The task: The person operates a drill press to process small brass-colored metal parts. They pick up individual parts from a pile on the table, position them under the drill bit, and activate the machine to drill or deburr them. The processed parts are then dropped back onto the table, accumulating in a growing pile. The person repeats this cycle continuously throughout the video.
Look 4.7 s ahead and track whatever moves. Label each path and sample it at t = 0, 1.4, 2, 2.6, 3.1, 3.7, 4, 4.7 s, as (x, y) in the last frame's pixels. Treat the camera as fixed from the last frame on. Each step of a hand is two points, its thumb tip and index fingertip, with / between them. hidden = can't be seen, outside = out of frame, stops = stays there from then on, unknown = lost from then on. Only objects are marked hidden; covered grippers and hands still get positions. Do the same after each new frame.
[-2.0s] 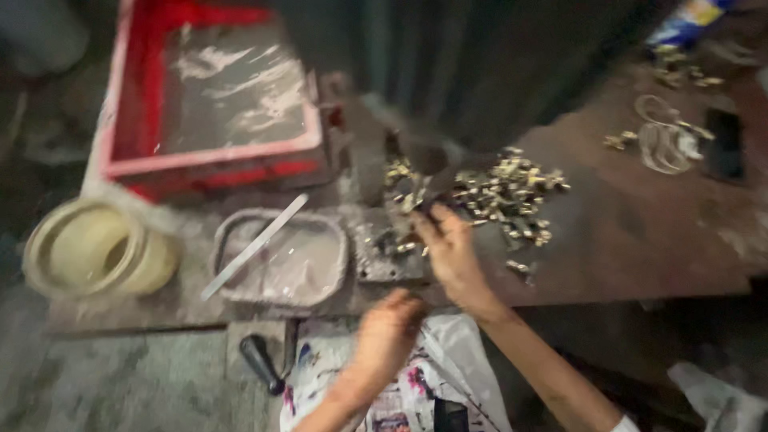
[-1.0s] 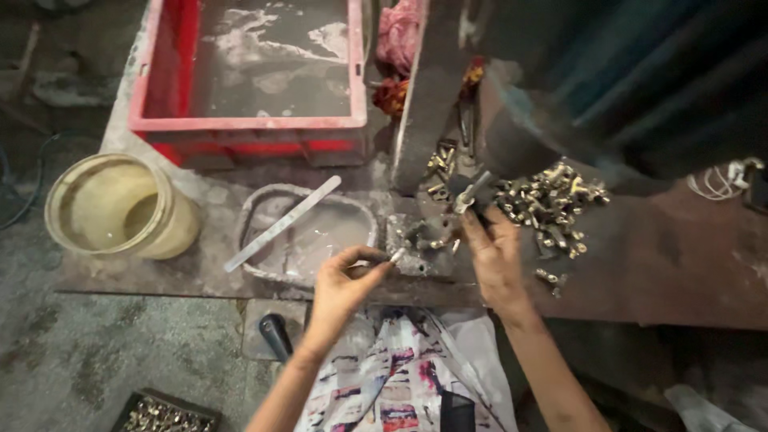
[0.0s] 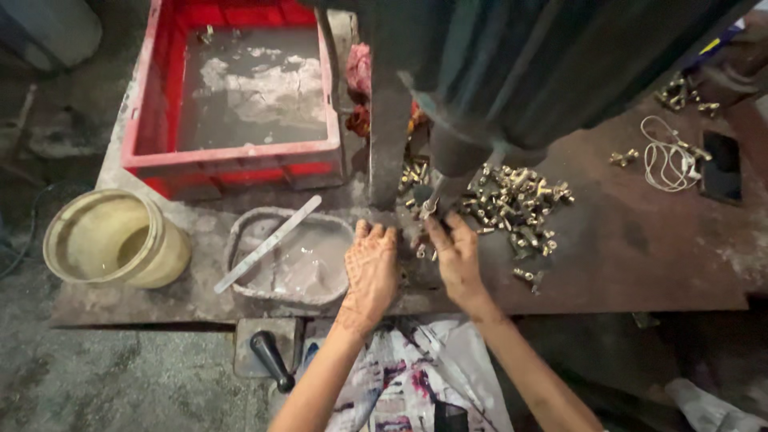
dark holder block: (430, 200) (428, 249) (439, 216) (432, 214) (434, 196) (431, 197) (438, 208) (438, 192)
brass valve body: (421, 248) hidden (432, 204) (415, 202) (422, 201) (419, 200) (426, 202) (432, 199)
brass valve body: (528, 278) (528, 278) (528, 278) (494, 268) (456, 256) (403, 257) stops
left hand: (386, 259)/(389, 235) (335, 258)/(336, 244) (423, 220)/(423, 194) (510, 284)/(515, 271) (432, 285)/(456, 264) (453, 279)/(456, 270) (385, 304)/(391, 290) (341, 276)/(345, 269)
right hand: (430, 222)/(422, 212) (436, 272)/(430, 254) (435, 225)/(429, 215) (419, 216)/(422, 213) (432, 216)/(418, 205) (427, 219)/(412, 209) (425, 220)/(418, 215) (432, 211)/(425, 203)

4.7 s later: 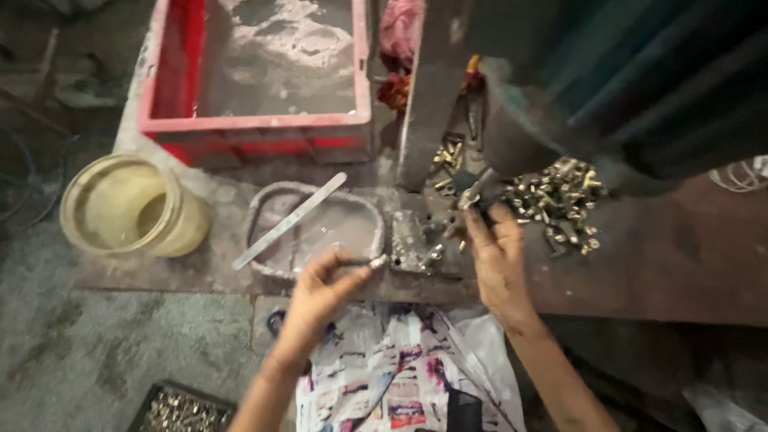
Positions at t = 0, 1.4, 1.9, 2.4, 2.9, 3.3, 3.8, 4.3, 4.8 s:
dark holder block: (475, 192) (465, 194) (461, 199) (453, 253) (439, 249) (474, 207) (471, 223) (478, 194) (455, 194)
brass valve body: (468, 199) (460, 200) (456, 204) (439, 238) hidden hidden hidden hidden hidden
brass valve body: (436, 252) (436, 252) (436, 252) (436, 252) (436, 252) (467, 202) (445, 217) (463, 198) (443, 194)
brass valve body: hidden hidden hidden hidden hidden hidden hidden (491, 265) (433, 253)
small brass pin: (378, 262) (405, 267) (412, 215) hidden hidden hidden hidden hidden hidden
left hand: (365, 275)/(369, 266) (409, 284)/(400, 256) (417, 247)/(404, 215) (430, 266)/(432, 246) (386, 248)/(389, 223) (448, 221)/(441, 197) (505, 230)/(519, 207) (473, 290)/(487, 266) (465, 244)/(473, 234)
right hand: (467, 213)/(459, 203) (461, 215)/(451, 209) (462, 223)/(455, 214) (457, 277)/(456, 255) (439, 268)/(443, 248) (464, 220)/(459, 213) (457, 221)/(460, 208) (476, 214)/(458, 203) (473, 214)/(464, 190)

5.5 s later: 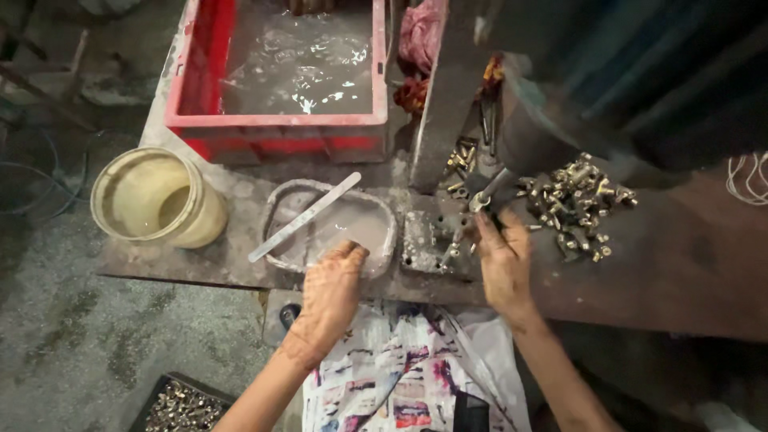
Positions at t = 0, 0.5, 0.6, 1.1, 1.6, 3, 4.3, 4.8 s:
dark holder block: (490, 197) (486, 192) (488, 190) (486, 195) (482, 197) (473, 242) (496, 214) (507, 191)
brass valve body: (480, 202) (478, 198) (480, 196) (477, 199) (473, 204) (457, 232) hidden hidden
brass valve body: (452, 251) (452, 251) (452, 251) (452, 251) (452, 251) hidden (469, 210) (492, 196)
small brass pin: hidden (395, 261) (427, 270) (423, 268) (425, 244) hidden hidden hidden
left hand: (359, 268)/(369, 257) (387, 272)/(389, 264) (413, 284)/(412, 272) (434, 271)/(431, 256) (427, 255)/(423, 237) (442, 259)/(446, 238) (517, 281)/(537, 261) (504, 304)/(506, 291)
right hand: (486, 215)/(478, 202) (481, 210)/(472, 205) (482, 210)/(473, 203) (484, 214)/(476, 203) (478, 218)/(469, 207) (470, 271)/(471, 254) (479, 213)/(472, 204) (494, 209)/(478, 199)

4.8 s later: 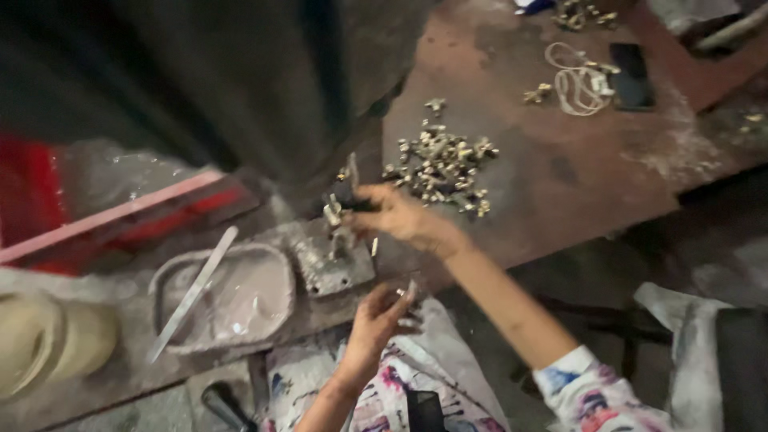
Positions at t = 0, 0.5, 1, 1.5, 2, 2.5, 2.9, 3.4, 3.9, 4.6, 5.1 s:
dark holder block: (349, 199) (348, 208) (343, 199) (343, 198) (336, 207) (346, 206) (335, 206) stops
brass valve body: (408, 292) hidden hidden hidden (342, 265) stops
small brass pin: hidden hidden hidden hidden hidden hidden hidden (282, 310) (327, 284) (292, 277) (302, 299)
left hand: (406, 296)/(407, 282) (357, 297)/(377, 266) (354, 293)/(367, 266) (346, 284)/(345, 258) (441, 297)/(457, 278) (276, 333)/(272, 311) (256, 326)/(266, 306) (271, 320)/(276, 309) (327, 304)/(319, 292) (297, 292)/(287, 273) (309, 313)/(298, 291)
right hand: (341, 222)/(330, 217) (350, 220)/(341, 203) (347, 220)/(333, 210) (345, 221)/(329, 212) (335, 229)/(321, 217) (339, 228)/(336, 223) (336, 227)/(328, 221) (331, 227)/(324, 222) (331, 231)/(325, 227) stops

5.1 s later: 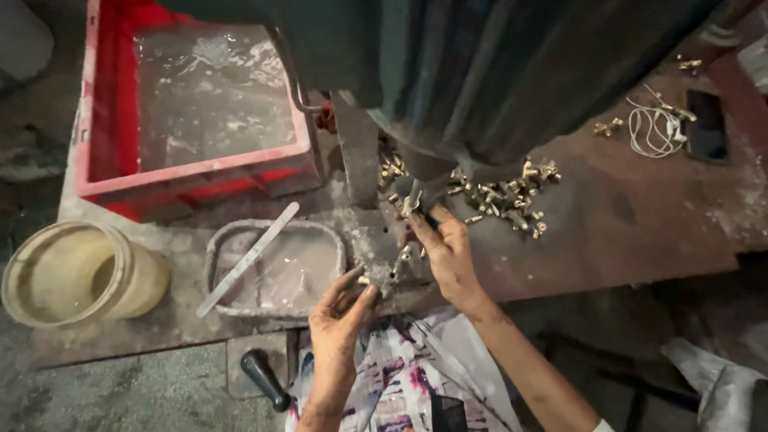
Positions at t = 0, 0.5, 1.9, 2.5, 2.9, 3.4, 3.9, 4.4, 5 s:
dark holder block: (415, 199) (413, 196) (421, 211) (424, 220) (415, 197) (423, 203) (425, 211) (419, 194) (420, 197)
brass valve body: (403, 254) hidden (416, 206) (401, 219) (397, 199) (407, 207) (409, 213) (405, 197) (414, 199)
brass valve body: hidden hidden hidden hidden hidden (432, 290) (414, 270) (398, 251) (398, 251)
small brass pin: (364, 281) (352, 231) hidden hidden hidden hidden hidden hidden hidden
left hand: (370, 296)/(359, 273) (373, 251)/(351, 217) (407, 227)/(403, 199) (493, 202)/(473, 179) (488, 216)/(474, 190) (421, 298)/(431, 283) (411, 299)/(435, 267) (462, 260)/(467, 242) (323, 297)/(327, 284)
right hand: (413, 220)/(404, 217) (417, 221)/(408, 210) (412, 227)/(407, 221) (409, 228)/(415, 214) (413, 217)/(425, 205) (418, 222)/(402, 211) (418, 225)/(402, 215) (421, 218)/(400, 210) (416, 219)/(410, 219)

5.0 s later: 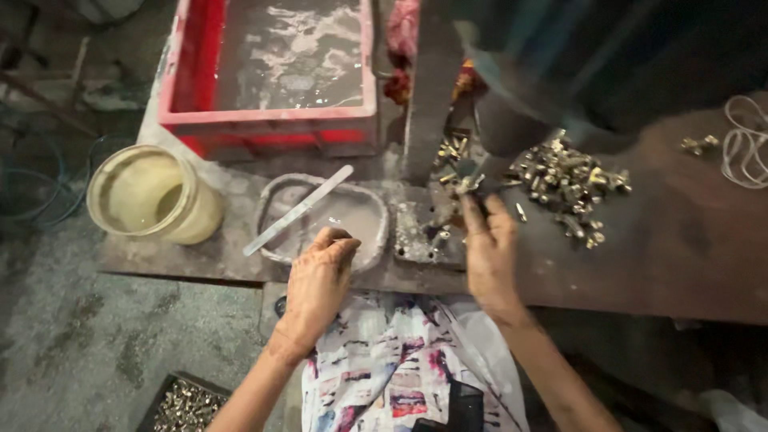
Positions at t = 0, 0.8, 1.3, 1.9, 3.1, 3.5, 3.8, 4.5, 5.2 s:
dark holder block: (474, 184) (464, 177) (466, 184) (467, 183) (444, 229) (464, 211) (465, 199) (470, 196) (482, 178)
brass valve body: (440, 235) (440, 235) (440, 235) (440, 235) hidden (451, 204) (451, 194) (443, 195) (459, 182)
small brass pin: (336, 224) (408, 252) (411, 251) (400, 237) hidden hidden hidden hidden hidden
left hand: (357, 261)/(363, 249) (396, 267)/(394, 255) (419, 255)/(418, 241) (401, 254)/(396, 233) (341, 216)/(341, 198) (448, 223)/(450, 197) (425, 225)/(432, 209) (481, 299)/(486, 293) (435, 254)/(439, 229)
right hand: (465, 205)/(458, 204) (456, 199)/(450, 202) (462, 201)/(453, 191) (464, 204)/(455, 194) (453, 252)/(449, 239) (452, 221)/(446, 207) (458, 215)/(454, 209) (459, 205)/(451, 196) (479, 204)/(461, 197)

